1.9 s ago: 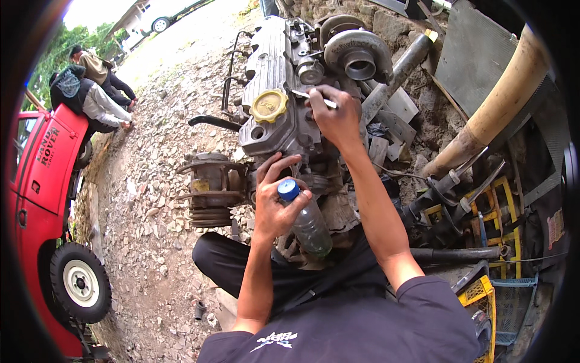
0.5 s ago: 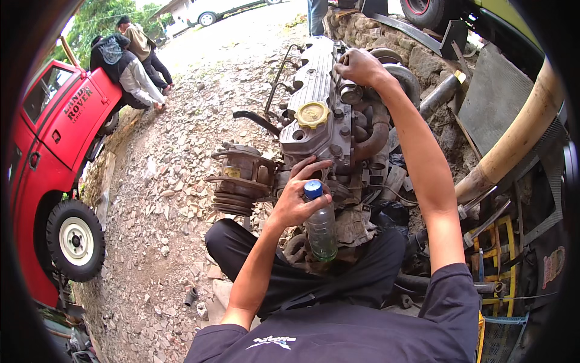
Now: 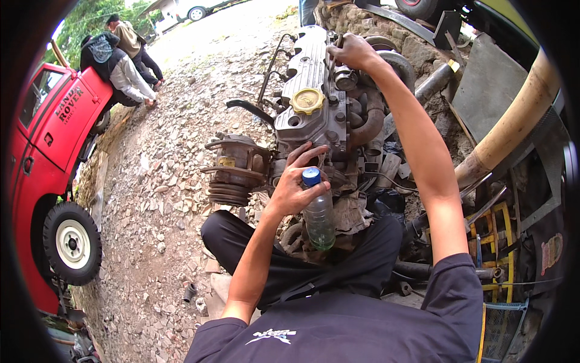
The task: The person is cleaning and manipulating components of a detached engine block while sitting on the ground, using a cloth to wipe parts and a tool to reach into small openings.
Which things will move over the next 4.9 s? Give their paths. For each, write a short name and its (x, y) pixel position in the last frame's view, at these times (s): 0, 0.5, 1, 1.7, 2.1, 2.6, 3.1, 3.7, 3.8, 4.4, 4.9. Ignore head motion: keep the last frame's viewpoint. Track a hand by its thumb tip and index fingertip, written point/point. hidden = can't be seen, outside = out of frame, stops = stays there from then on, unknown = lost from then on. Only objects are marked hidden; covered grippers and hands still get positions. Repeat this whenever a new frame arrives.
clear plastic bottle with blue cap: (318, 213) (315, 216) (312, 216) (315, 215) (297, 213) (293, 223) (279, 190) (159, 217) (134, 214) (93, 199) (78, 164)
dirty brown cloth: hidden hidden hidden hidden hidden hidden (351, 236) (324, 270) (321, 262) (181, 137) (75, 109)
thin metal tool: (334, 56) (333, 55) (330, 49) (338, 52) (343, 61) (398, 213) hidden hidden hidden hidden hidden
left hand: (326, 190)/(324, 186) (325, 191)/(323, 187) (324, 192)/(321, 188) (324, 194)/(322, 189) (315, 216)/(317, 205) (304, 222)/(313, 213) (297, 193)/(298, 189) (146, 204)/(156, 193) (120, 202)/(130, 189) (89, 190)/(96, 186) (80, 154)/(85, 155)
right hand: (324, 52)/(337, 57) (325, 52)/(335, 55) (327, 59)/(336, 60) (331, 58)/(335, 59) (367, 22)/(353, 44) (416, 184)/(411, 191) (344, 241)/(353, 249) (388, 266)/(385, 285) (389, 256)/(389, 275) (167, 125)/(193, 158) (88, 71)/(92, 88)

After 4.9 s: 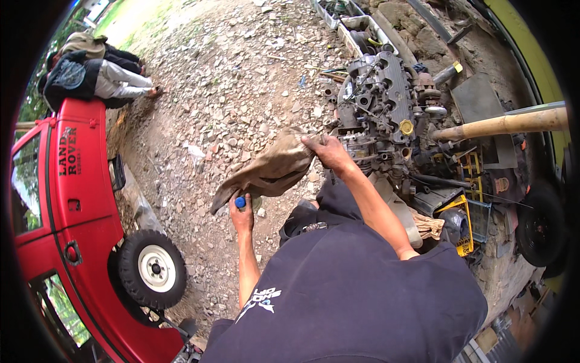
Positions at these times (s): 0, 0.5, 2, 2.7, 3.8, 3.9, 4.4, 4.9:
clear plastic bottle with blue cap: (246, 201) (254, 132) (279, 5) (315, 34) (332, 79) (334, 79) (331, 92) (327, 91)
dirty brown cloth: (272, 168) (293, 99) (300, 42) (311, 100) (317, 106) stops
left hand: (249, 193)/(241, 189) (248, 126)/(242, 125) (288, 5)/(287, 5) (315, 34)/(319, 35) (335, 82)/(339, 82) (337, 83)/(340, 83) (349, 87)/(354, 88) (358, 96)/(359, 103)
right hand: (303, 138)/(307, 149) (288, 72)/(295, 86) (308, 34)/(311, 48) (304, 80)/(300, 89) (335, 102)/(337, 106) (333, 93)/(337, 100) (326, 85)/(341, 95) (321, 87)/(336, 95)

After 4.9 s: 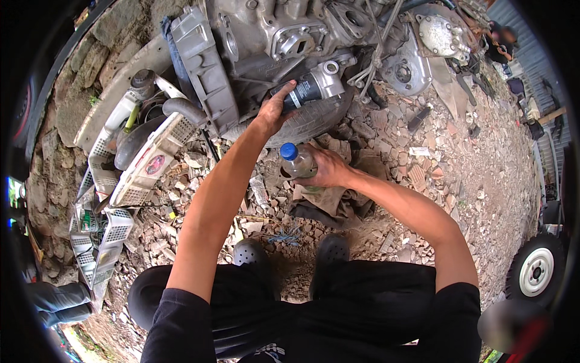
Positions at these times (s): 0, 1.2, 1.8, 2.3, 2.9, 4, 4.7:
clear plastic bottle with blue cap: (301, 167) (287, 140) (302, 130) (337, 150) (353, 158) (332, 160) (342, 151)
left hand: (294, 80)/(295, 90) (264, 86)/(266, 99) (278, 135)/(274, 141) (287, 161)/(273, 153) (313, 114)/(309, 77) (331, 74)/(326, 72) (324, 76)/(325, 62)
right hand: (296, 186)/(300, 144) (277, 155)/(289, 121) (291, 138)/(307, 110) (323, 143)/(330, 125) (338, 153)/(355, 136) (318, 165)/(329, 132) (328, 155)/(339, 126)

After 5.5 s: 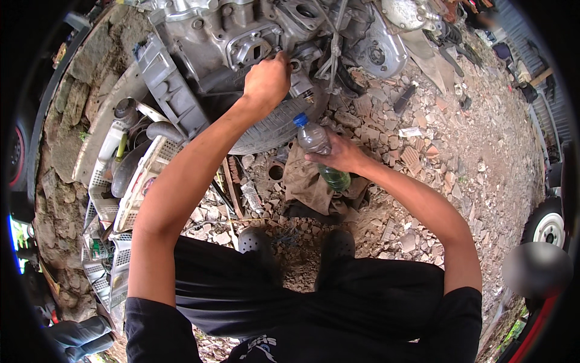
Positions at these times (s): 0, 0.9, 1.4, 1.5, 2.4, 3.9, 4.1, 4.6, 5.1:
clear plastic bottle with blue cap: (322, 152) (321, 154) (318, 158) (318, 157) (318, 158) (314, 162) (314, 163) stops
small brass threaded fitting: hidden (294, 65) hidden hidden hidden hidden (291, 59) (288, 74) (293, 91)
left hand: (288, 68)/(282, 65) (297, 69)/(292, 66) (315, 110)/(282, 57) (316, 108)/(281, 56) (311, 99)/(280, 60) (304, 54)/(297, 50) (290, 57)/(284, 56) (285, 74)/(292, 71) (290, 90)/(292, 88)
right hand: (307, 159)/(317, 127) (307, 161)/(317, 131) (304, 167)/(318, 135) (305, 168)/(318, 134) (304, 166)/(316, 134) (302, 173)/(314, 141) (302, 176)/(314, 140) (301, 178)/(311, 144) (301, 178)/(308, 142)

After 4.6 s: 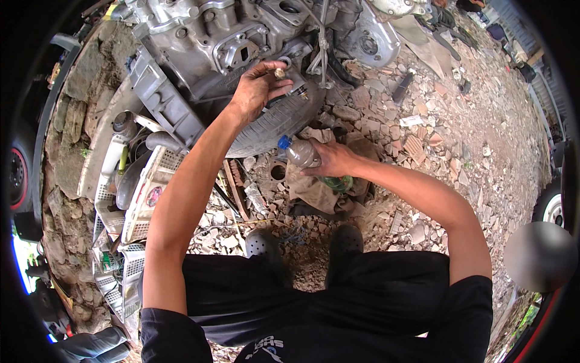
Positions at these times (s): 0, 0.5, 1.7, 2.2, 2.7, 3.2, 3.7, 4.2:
small brass threaded fitting: (280, 73) (286, 89) hidden hidden hidden hidden hidden hidden
left hand: (277, 73)/(283, 69) (282, 89)/(285, 87) (306, 105)/(272, 60) (307, 97)/(275, 56) (310, 107)/(272, 55) (301, 98)/(273, 56) (310, 103)/(276, 56) (304, 96)/(275, 60)

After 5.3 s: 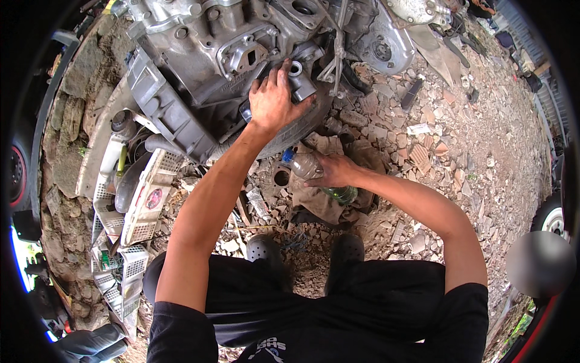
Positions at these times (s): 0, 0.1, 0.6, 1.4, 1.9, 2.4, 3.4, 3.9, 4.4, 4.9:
small brass threaded fitting: hidden hidden hidden hidden hidden hidden hidden (315, 94) (311, 64) (309, 60)
left hand: (311, 99)/(285, 59) (312, 98)/(285, 59) (314, 109)/(283, 58) (311, 101)/(283, 58) (318, 110)/(285, 57) (315, 106)/(288, 58) (316, 98)/(291, 57) stops
right hand: (308, 188)/(313, 148) (309, 188)/(313, 148) (309, 187)/(314, 149) (310, 184)/(322, 152) (311, 185)/(322, 149) (315, 156)/(324, 149) (290, 225)/(281, 219) (314, 108)/(314, 99) (313, 69)/(308, 56) (308, 66)/(307, 54)

